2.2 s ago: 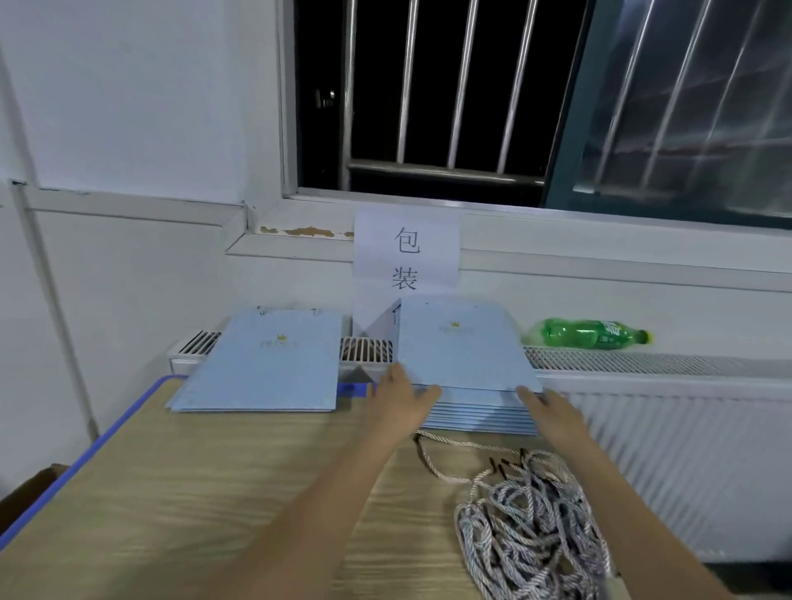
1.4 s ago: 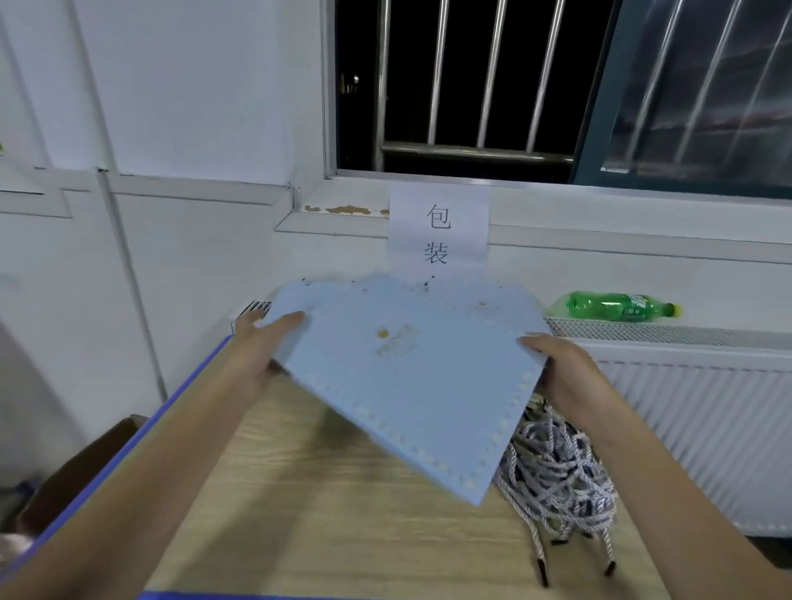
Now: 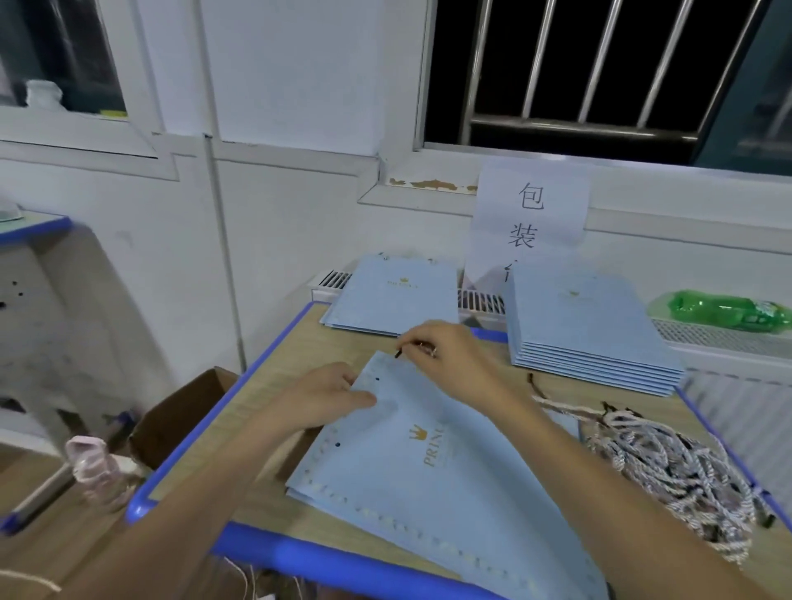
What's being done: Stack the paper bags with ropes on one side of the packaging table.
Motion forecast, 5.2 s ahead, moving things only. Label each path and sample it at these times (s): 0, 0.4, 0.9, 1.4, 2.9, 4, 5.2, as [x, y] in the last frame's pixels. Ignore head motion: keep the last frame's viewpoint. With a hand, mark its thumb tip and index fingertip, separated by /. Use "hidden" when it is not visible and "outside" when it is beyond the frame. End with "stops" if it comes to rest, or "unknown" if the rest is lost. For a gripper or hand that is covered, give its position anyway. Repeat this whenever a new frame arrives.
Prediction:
light blue paper bag: [452, 476] [445, 477] [447, 473] [447, 469] [468, 467] [466, 467] [453, 455]
white twisted rope handle: [427, 353] [494, 399] [492, 399] [492, 399] [453, 320] [426, 341] [388, 355]
left hand: [383, 398]/[366, 395] [364, 378]/[367, 386] [377, 371]/[373, 388] [375, 356]/[379, 382] [379, 343]/[372, 372] [361, 426]/[321, 430] [343, 407]/[319, 422]
right hand: [410, 342]/[395, 346] [390, 369]/[379, 374] [393, 362]/[382, 355] [396, 363]/[397, 373] [524, 305]/[542, 322] [429, 295]/[426, 295] [364, 406]/[361, 413]

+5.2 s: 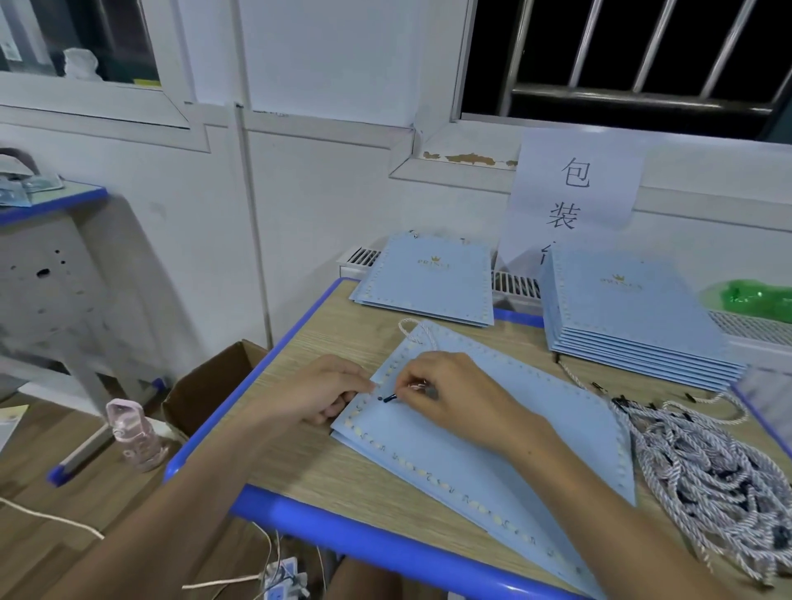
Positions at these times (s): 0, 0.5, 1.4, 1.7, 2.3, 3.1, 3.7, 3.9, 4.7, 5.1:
light blue paper bag: [489, 439] [487, 439] [486, 443] [494, 441] [504, 432] [497, 430] [499, 434] [500, 439] [510, 409] [526, 333]
white twisted rope handle: [423, 333] [419, 335] [413, 334] [428, 323] [445, 313] [353, 304] [337, 344] [337, 344] [385, 347] [373, 220]
left hand: [374, 384]/[352, 397] [360, 378]/[353, 392] [376, 405]/[379, 402] [375, 372]/[383, 377] [382, 389]/[393, 387] [343, 295]/[345, 281] [414, 380]/[420, 341] [409, 379]/[418, 344] [366, 406]/[394, 365] [360, 255]/[369, 251]
right hand: [397, 384]/[394, 391] [388, 377]/[383, 385] [383, 399]/[391, 401] [385, 385]/[399, 390] [398, 360]/[400, 377] [419, 362]/[410, 342] [419, 366]/[423, 331] [416, 373]/[421, 339] [448, 455]/[447, 431] [553, 168]/[554, 203]

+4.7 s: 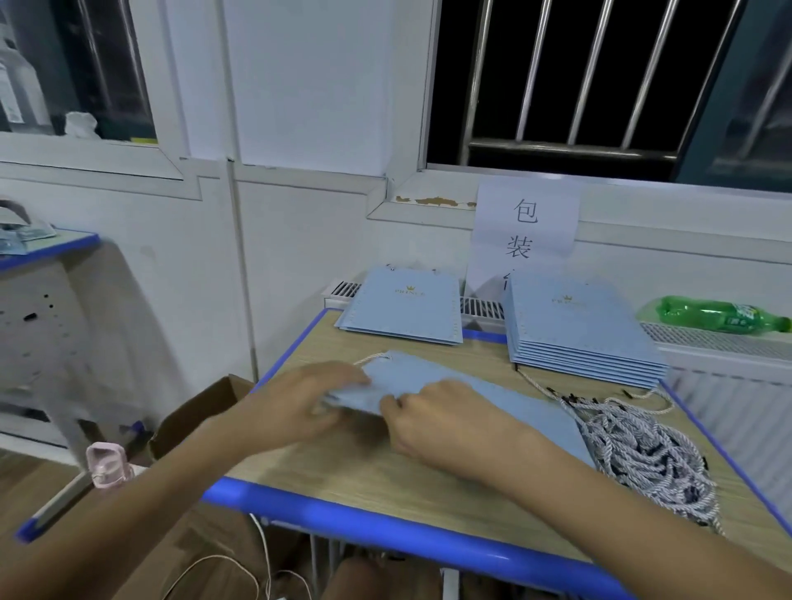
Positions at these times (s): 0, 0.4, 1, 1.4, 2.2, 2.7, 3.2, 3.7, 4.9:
light blue paper bag: [470, 402] [481, 341] [460, 475] [463, 468] [469, 457] [469, 461] [468, 457] [468, 456] [461, 454]
white twisted rope handle: [368, 359] [354, 256] [391, 351] [324, 371] stops
white twisted rope handle: hidden hidden [523, 378] [528, 375] [534, 399] [512, 392] [514, 393] [511, 394] [468, 323]
left hand: [353, 408]/[376, 373] [344, 284]/[351, 281] [388, 346]/[384, 350] [418, 386]/[389, 384] [396, 374]/[380, 378] [398, 367]/[404, 376] [407, 368]/[418, 368] [387, 375]/[385, 378] [393, 374]/[364, 377]
right hand: [423, 445]/[421, 423] [488, 214]/[493, 240] [504, 381]/[507, 393] [514, 372]/[533, 383] [416, 362]/[410, 368] [415, 365]/[408, 365] [412, 373]/[417, 361] [421, 375]/[418, 374] [483, 304]/[484, 328]

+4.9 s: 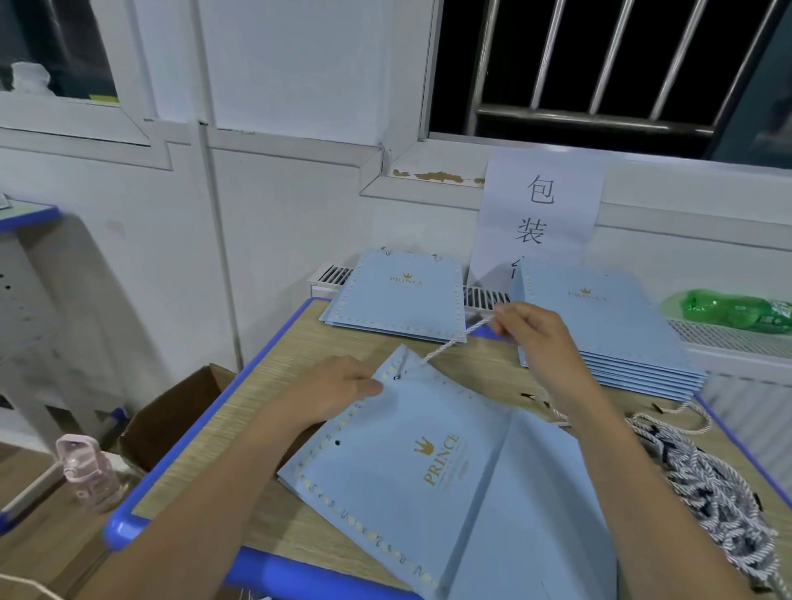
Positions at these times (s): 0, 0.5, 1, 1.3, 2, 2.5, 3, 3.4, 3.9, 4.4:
light blue paper bag: [464, 482] [473, 459] [465, 452] [462, 450] [476, 446] [479, 442] [468, 440] [469, 441] [472, 440] [491, 436]
white twisted rope handle: [476, 327] [417, 289] [448, 367] [439, 359] [452, 364] [459, 353] [451, 362] [443, 373] [444, 370] [395, 380]
left hand: [386, 383]/[350, 387] [382, 373]/[351, 387] [366, 345]/[331, 378] [335, 406]/[338, 422] [359, 406]/[364, 413] [370, 408]/[388, 395] [359, 399]/[366, 379] [359, 380]/[351, 364] [366, 366]/[375, 381] [386, 431]/[397, 364]
right hand: [495, 303]/[497, 334] [415, 305]/[439, 311] [434, 375]/[447, 332] [385, 417]/[390, 418] [377, 402]/[362, 399] [372, 401]/[379, 401] [379, 407]/[376, 407] [370, 408]/[383, 423] [376, 390]/[370, 407] [395, 366]/[392, 395]

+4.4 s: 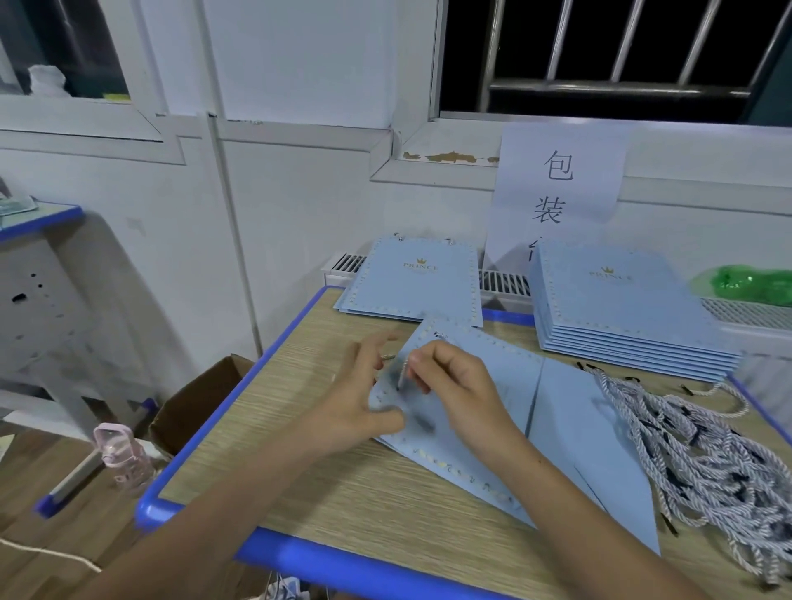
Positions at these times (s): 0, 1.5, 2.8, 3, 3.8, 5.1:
light blue paper bag: [510, 421] [494, 425] [518, 401] [499, 319] [455, 485] [459, 474]
white twisted rope handle: hidden [327, 367] [343, 376] [324, 258] [426, 313] [410, 331]
white twisted rope handle: [410, 365] [324, 380] [341, 379] [329, 269] [432, 322] [418, 333]
left hand: [402, 416]/[412, 349] [328, 342]/[355, 327] [356, 398]/[355, 386] [343, 294]/[350, 318] [413, 306]/[414, 313] [395, 380]/[378, 352]
right hand: [409, 351]/[407, 379] [396, 393]/[408, 352] [381, 363]/[360, 341] [420, 196]/[411, 186] [494, 389]/[495, 375] [496, 365]/[485, 355]

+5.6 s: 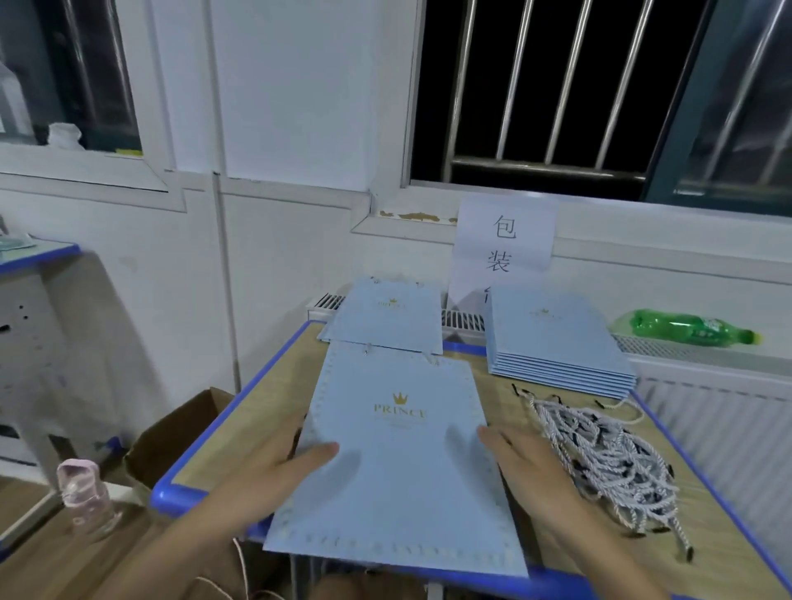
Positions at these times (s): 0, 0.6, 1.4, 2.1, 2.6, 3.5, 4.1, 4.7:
light blue paper bag: [398, 445] [407, 256] [388, 309] stops
white twisted rope handle: [370, 288] [359, 222] [407, 251] stops
light blue paper bag: [553, 329] [553, 329] [553, 329] [553, 329] [562, 325] [423, 401] [424, 444] [438, 449]
white twisted rope handle: hidden hidden hidden hidden hidden hidden [544, 420] [519, 400]
left hand: [350, 449]/[345, 404] [342, 275]/[354, 261] [360, 336]/[344, 328] [480, 326]/[464, 302] [552, 344]/[506, 330] [348, 367]/[347, 348] [358, 393]/[331, 402] [376, 390]/[361, 380]
right hand: [475, 424]/[475, 460] [465, 300]/[451, 279] [396, 346]/[429, 317] [537, 319]/[531, 314] [639, 353]/[638, 377] [510, 386]/[510, 383] [522, 385]/[544, 408] [453, 312]/[454, 308]

